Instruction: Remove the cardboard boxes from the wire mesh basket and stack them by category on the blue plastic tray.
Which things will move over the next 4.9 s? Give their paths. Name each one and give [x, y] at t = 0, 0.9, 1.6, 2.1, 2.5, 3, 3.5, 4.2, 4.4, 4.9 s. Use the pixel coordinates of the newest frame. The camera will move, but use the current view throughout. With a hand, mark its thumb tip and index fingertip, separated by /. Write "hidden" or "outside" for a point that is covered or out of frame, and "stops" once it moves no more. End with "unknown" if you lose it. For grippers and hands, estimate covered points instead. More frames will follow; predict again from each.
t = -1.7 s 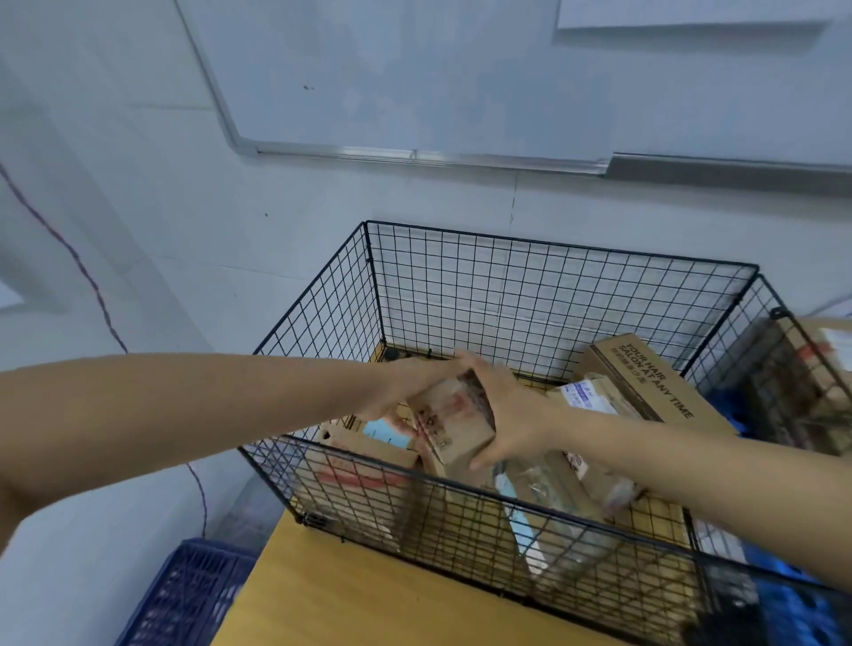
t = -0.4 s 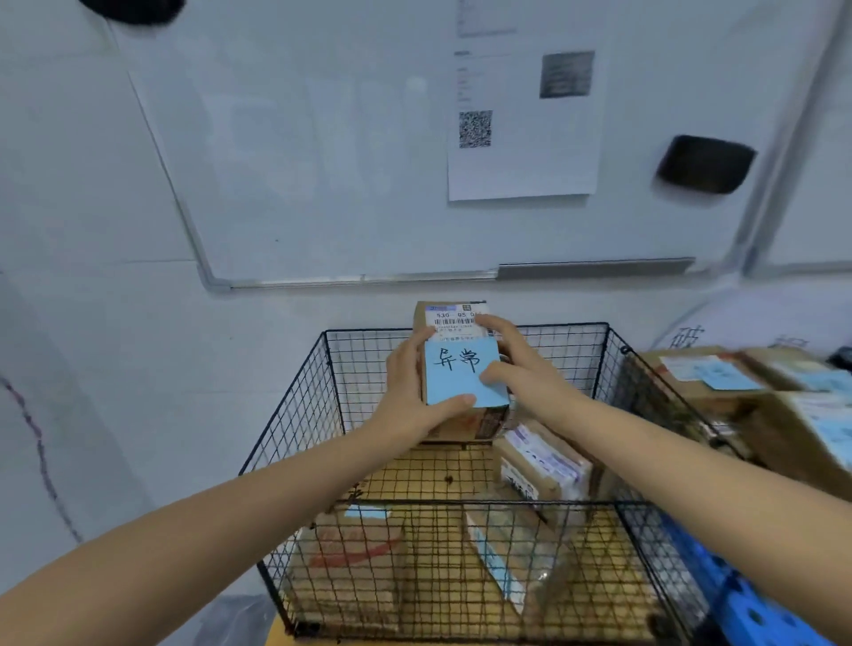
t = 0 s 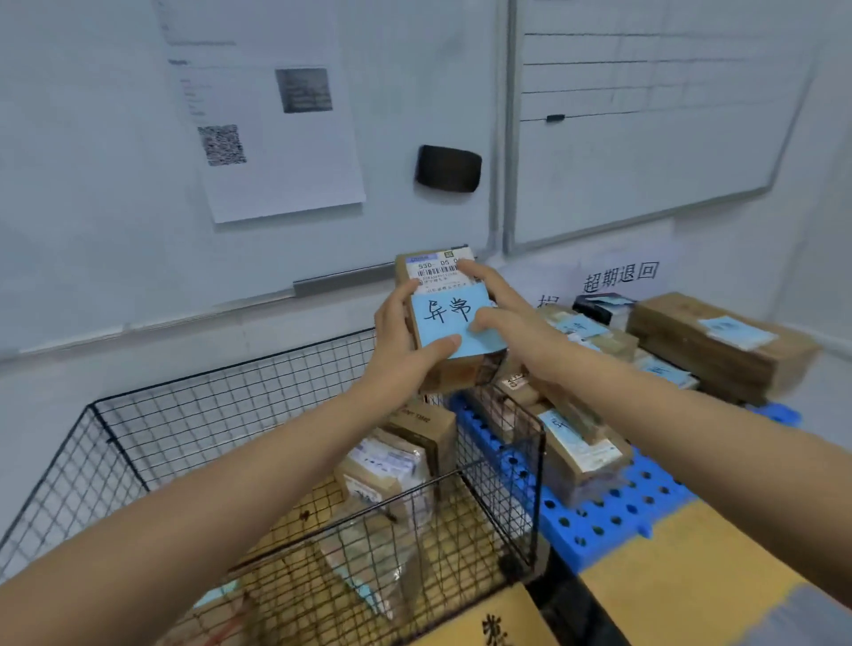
small cardboard box with red print and blue 异常 note: [450, 320] [613, 290] [583, 313] [573, 309] stops
cardboard box with purple-white tape and blue 超期 note: [386, 480] [386, 480] [386, 480] [386, 480] [386, 480] [386, 480] [386, 480] [380, 476] [374, 457] [341, 375]
left hand: [460, 338]/[419, 280] [628, 291]/[593, 269] [603, 299]/[566, 289] [573, 282]/[534, 272] [487, 308]/[436, 298] [337, 365]/[290, 358] [350, 425]/[316, 402] [376, 510]/[341, 471] [369, 491]/[325, 438] [359, 436]/[282, 381]
right hand: [470, 322]/[454, 265] [638, 273]/[621, 246] [605, 298]/[587, 274] [599, 258]/[592, 233] [506, 287]/[496, 238] [354, 353]/[345, 292] [356, 437]/[343, 378] [377, 488]/[346, 437] [366, 447]/[348, 394] [352, 356]/[357, 308]

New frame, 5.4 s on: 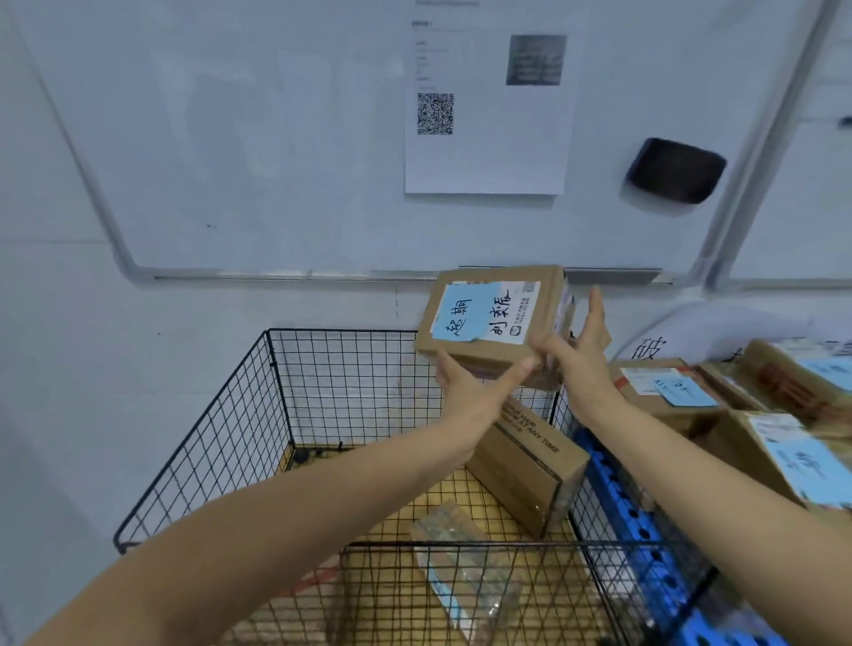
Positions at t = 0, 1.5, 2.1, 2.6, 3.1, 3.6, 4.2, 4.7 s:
cardboard box with purple-white tape and blue 超期 note: [495, 324] outside outside outside outside outside stops
left hand: [547, 364]/[451, 326] outside outside outside outside outside outside outside/[739, 388]
right hand: [523, 337]/[588, 285] outside outside outside outside outside outside outside/[822, 313]

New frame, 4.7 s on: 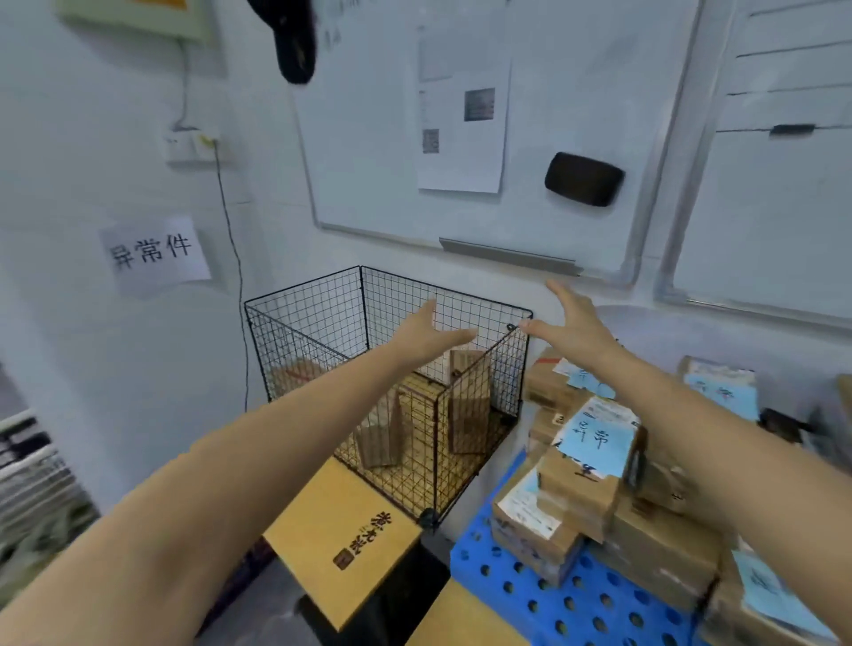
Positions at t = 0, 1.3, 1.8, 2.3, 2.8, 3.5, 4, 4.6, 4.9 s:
large cardboard box with hair salon slogan and blue 超期 note: [469, 400] [469, 400] [459, 391] [427, 383] [410, 353] [408, 275] [478, 299] [688, 574] [703, 603]
left hand: [479, 330]/[434, 296] [401, 322]/[399, 311] [450, 385]/[455, 359] [432, 378]/[433, 349] [402, 338]/[410, 324] [392, 264]/[394, 260] [453, 264]/[489, 267] [644, 495]/[652, 471] [658, 526]/[653, 493]
right hand: [516, 319]/[542, 277] [406, 334]/[430, 315] [450, 377]/[474, 359] [419, 364]/[441, 352] [424, 345]/[450, 332] [413, 283]/[438, 259] [481, 314]/[529, 277] outside/[829, 581] outside/[829, 604]

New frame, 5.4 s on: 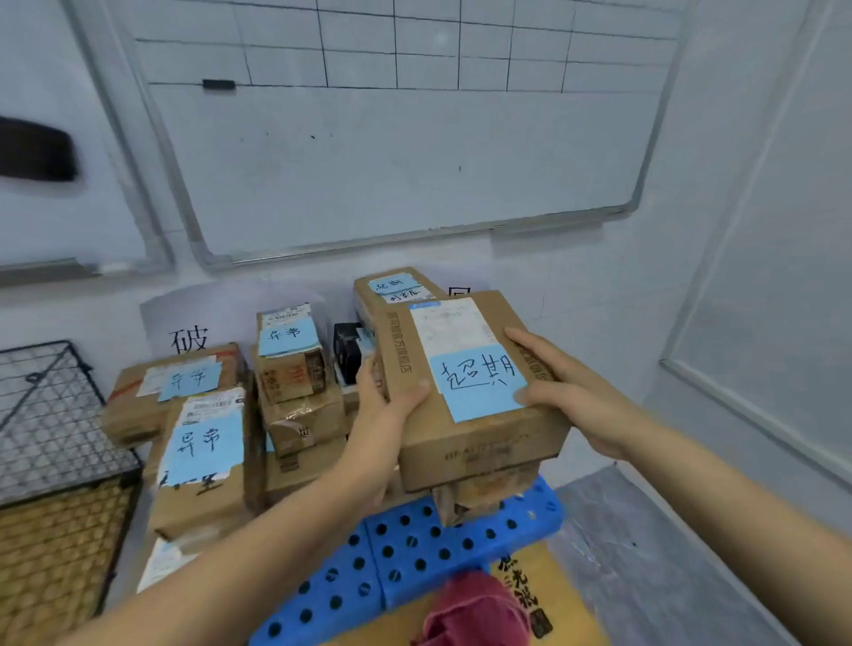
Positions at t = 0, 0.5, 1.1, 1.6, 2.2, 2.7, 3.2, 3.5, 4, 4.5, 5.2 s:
large cardboard box with hair salon slogan and blue 超期 note: [466, 386] [480, 378] [467, 373] [476, 369] stops
left hand: [424, 380]/[388, 344] [487, 370]/[446, 334] [456, 351]/[427, 338] [432, 378]/[364, 361] [115, 493]/outside outside outside outside outside outside outside
right hand: [516, 396]/[497, 325] [528, 373]/[512, 333] [512, 352]/[501, 318] [498, 348]/[486, 302] [254, 394]/[247, 318] outside outside outside outside outside outside

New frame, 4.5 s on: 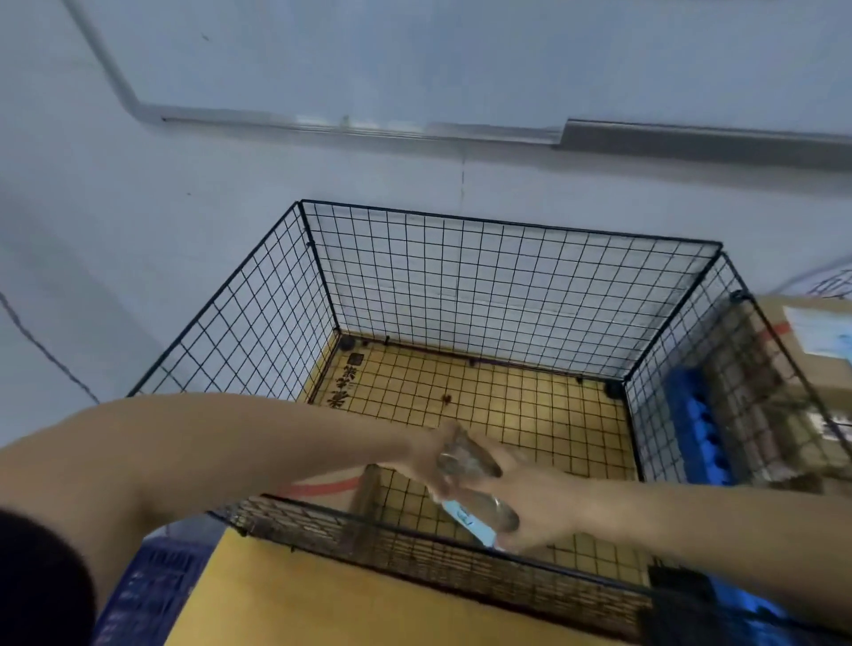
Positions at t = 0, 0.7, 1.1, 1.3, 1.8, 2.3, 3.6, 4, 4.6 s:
small clear-taped cardboard box with blue 超期 note: [473, 490] [534, 338] outside outside hidden outside outside outside outside
left hand: [441, 497]/[458, 429] [529, 384]/[475, 288] [840, 307]/[705, 147] outside unknown
right hand: [493, 539]/[440, 471] [548, 325]/[559, 259] outside outside unknown

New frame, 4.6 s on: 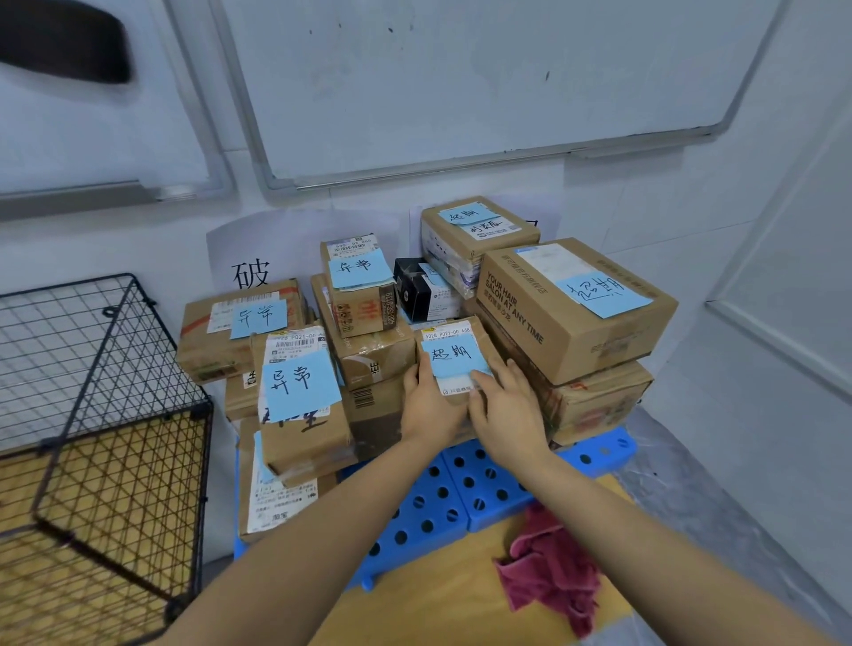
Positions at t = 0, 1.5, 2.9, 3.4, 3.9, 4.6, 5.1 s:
left hand: [478, 387]/[440, 347] outside outside outside outside outside outside
right hand: [474, 387]/[475, 366] [3, 415]/[9, 341] outside outside outside outside outside

